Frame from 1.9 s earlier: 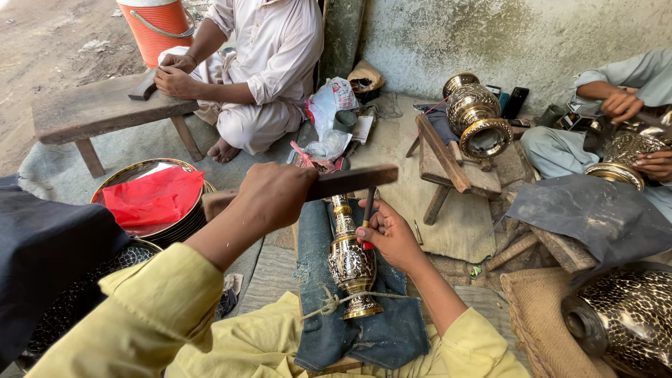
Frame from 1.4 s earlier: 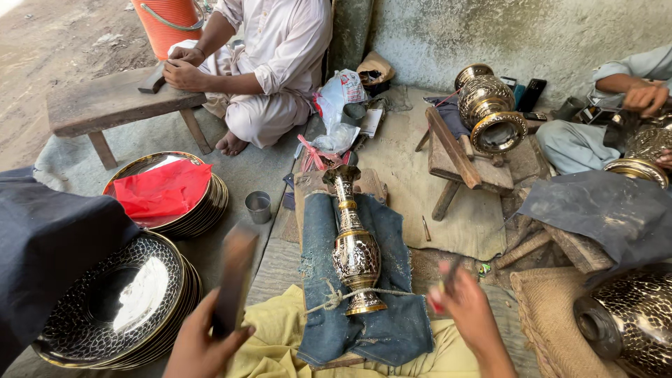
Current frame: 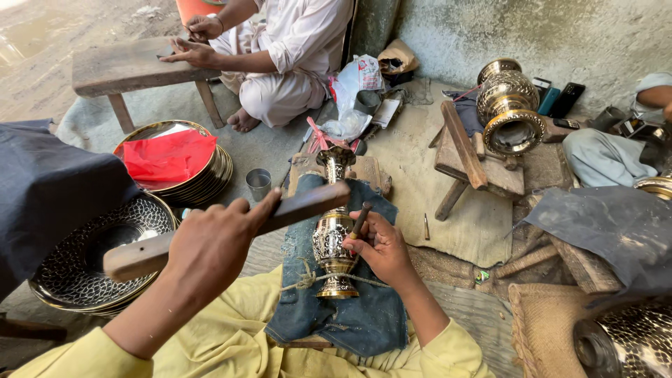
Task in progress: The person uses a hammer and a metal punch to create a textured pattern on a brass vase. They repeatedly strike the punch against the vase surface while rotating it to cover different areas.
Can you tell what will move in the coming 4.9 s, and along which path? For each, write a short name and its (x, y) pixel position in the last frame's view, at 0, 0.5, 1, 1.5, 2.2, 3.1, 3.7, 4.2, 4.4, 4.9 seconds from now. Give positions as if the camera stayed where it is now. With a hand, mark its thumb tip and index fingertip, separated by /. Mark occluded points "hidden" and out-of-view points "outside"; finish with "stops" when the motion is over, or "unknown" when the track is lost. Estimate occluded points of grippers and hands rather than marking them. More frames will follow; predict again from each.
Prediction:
wooden mallet stick: (229, 231) (257, 214) (282, 205) (259, 221) (255, 232) (255, 224) (271, 200) (290, 208) (290, 209) (250, 216)
left hand: (242, 228)/(276, 182) (266, 215)/(302, 166) (263, 218)/(298, 172) (260, 226)/(299, 175) (254, 243)/(286, 188) (259, 224)/(286, 194) (283, 206)/(316, 166) (271, 215)/(304, 173) (267, 218)/(301, 173) (263, 218)/(299, 176)
right hand: (348, 242)/(352, 217) (351, 239)/(357, 217) (353, 238)/(358, 216) (355, 238)/(357, 217) (354, 245)/(354, 232) (350, 238)/(366, 217) (346, 235)/(361, 220) (348, 236)/(361, 224) (347, 238)/(360, 225) (346, 238)/(358, 220)

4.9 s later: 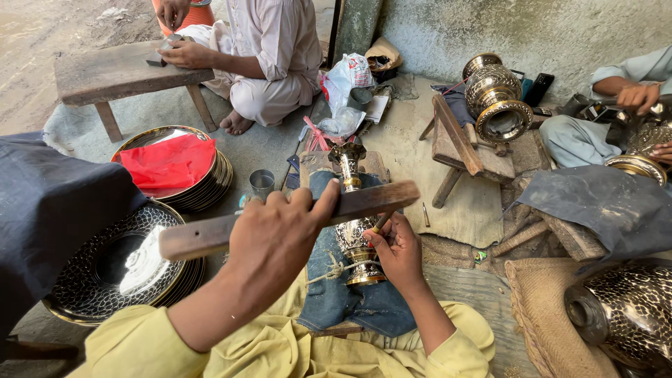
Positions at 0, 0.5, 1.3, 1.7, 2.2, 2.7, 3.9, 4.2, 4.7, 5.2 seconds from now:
wooden mallet stick: (291, 218) (324, 208) (292, 197) (270, 241) (276, 212) (305, 214) (298, 220) (315, 204) (335, 155) (290, 211)
metal punch with red tip: (380, 225) (381, 222) (383, 213) (376, 216) (373, 217) (371, 219) (370, 220) (371, 215) (375, 206) (385, 202)
left hand: (303, 219)/(335, 177) (300, 220)/(330, 174) (304, 198)/(329, 161) (263, 243)/(288, 206) (287, 212)/(306, 168) (292, 227)/(312, 177) (293, 234)/(316, 183) (292, 224)/(318, 176) (308, 184)/(329, 136) (281, 221)/(296, 181)
right hand: (367, 233)/(376, 215) (369, 233)/(376, 213) (368, 227)/(377, 210) (367, 232)/(369, 206) (363, 230)/(368, 203) (363, 232)/(367, 215) (362, 234)/(362, 203) (363, 233)/(362, 209) (360, 226)/(368, 202) (372, 217)/(378, 194)

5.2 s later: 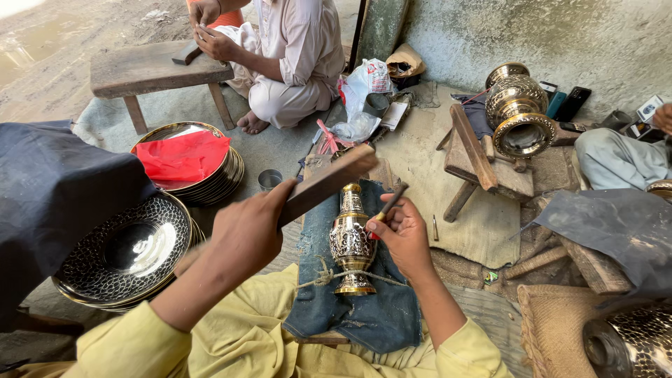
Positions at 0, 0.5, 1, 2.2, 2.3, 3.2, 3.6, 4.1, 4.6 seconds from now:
wooden mallet stick: (281, 210) (252, 233) (287, 194) (300, 196) (281, 208) (308, 159) (259, 203) (255, 243) (260, 211)
metal punch with red tip: (386, 208) (370, 212) (370, 209) (369, 212) (369, 212) (373, 204) (371, 206) (362, 206) (360, 206)
left hand: (271, 220)/(290, 180) (257, 227)/(280, 199) (267, 204)/(293, 168) (275, 212)/(304, 168) (281, 213)/(308, 169) (289, 191)/(303, 139) (262, 206)/(287, 177) (252, 241)/(274, 211) (262, 213)/(278, 171)
right hand: (371, 223)/(380, 200) (361, 232)/(363, 201) (359, 231)/(362, 198) (361, 232)/(361, 204) (363, 232)/(365, 198) (361, 226)/(368, 196) (361, 225)/(366, 197) (358, 229)/(353, 200) (361, 230)/(361, 193)

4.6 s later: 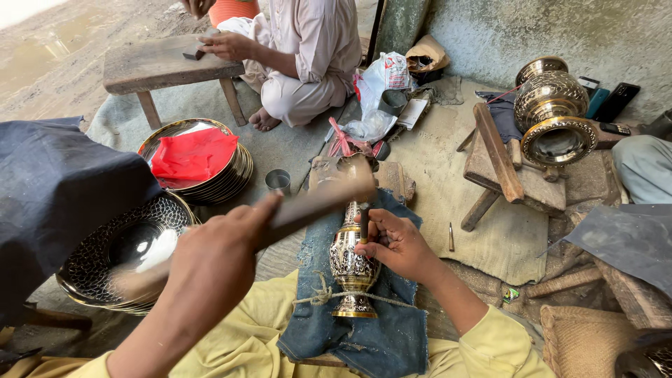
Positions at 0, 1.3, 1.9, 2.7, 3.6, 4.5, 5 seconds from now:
wooden mallet stick: (250, 233) (274, 236) (258, 245) (263, 260) (243, 246) (246, 251) (246, 257)
left hand: (252, 235)/(271, 189) (261, 251)/(273, 195) (247, 250)/(275, 205) (251, 280)/(270, 229) (253, 255)/(261, 197) (251, 263)/(258, 198) (250, 271)/(254, 211)
right hand: (363, 252)/(365, 212) (361, 253)/(357, 214) (360, 248)/(358, 220) (361, 243)/(358, 215) (356, 251)/(345, 214) (356, 253)/(344, 228) (356, 253)/(341, 234)

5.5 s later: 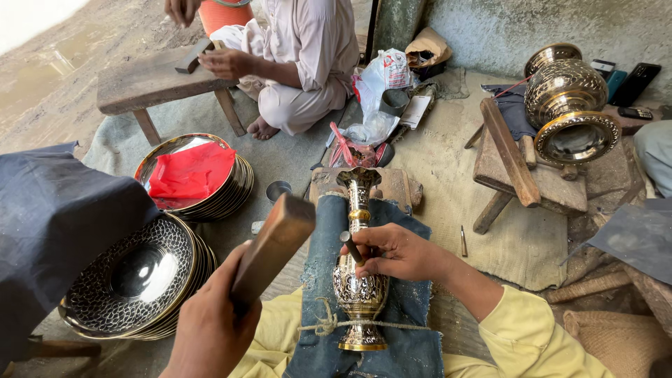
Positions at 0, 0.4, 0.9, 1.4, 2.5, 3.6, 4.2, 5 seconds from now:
wooden mallet stick: (248, 286) (239, 258) (240, 286) (269, 309) (236, 285) (242, 296) (253, 290) (239, 285)
metal punch with red tip: (354, 252) (354, 238) (349, 241) (346, 250) (345, 249) (342, 255) (341, 243) (400, 221)
left hand: (249, 299)/(254, 237) (248, 278)/(239, 225) (243, 303)/(245, 246) (256, 334)/(270, 275) (239, 306)/(246, 237) (248, 304)/(236, 249) (252, 308)/(253, 252) (269, 311)/(248, 265)
right hand: (360, 274)/(342, 255) (355, 269)/(347, 238) (352, 269)/(342, 244) (355, 275)/(336, 248) (355, 273)/(338, 255) (358, 276)/(336, 261) (354, 272)/(338, 252) (382, 244)/(398, 203)

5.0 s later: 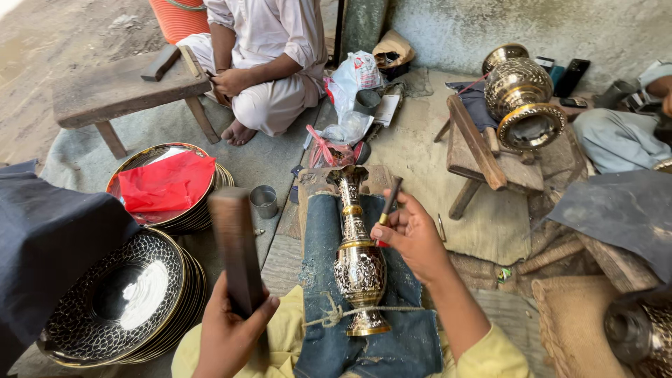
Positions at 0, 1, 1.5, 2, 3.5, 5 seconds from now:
wooden mallet stick: (244, 281) (346, 173) (344, 176) (348, 170) (300, 178) (303, 171)
metal punch with red tip: (387, 208) (401, 242) (403, 240) (404, 238) (399, 233) (393, 230)
left hand: (276, 302)/(249, 263) (365, 194)/(373, 181) (369, 198)/(378, 181) (363, 195)/(371, 184) (299, 185)/(317, 165) (321, 181)/(331, 171)
right hand: (373, 230)/(383, 192) (379, 247)/(405, 229) (380, 245)/(407, 226) (380, 245)/(407, 225) (380, 245)/(395, 227) (373, 241)/(393, 220)

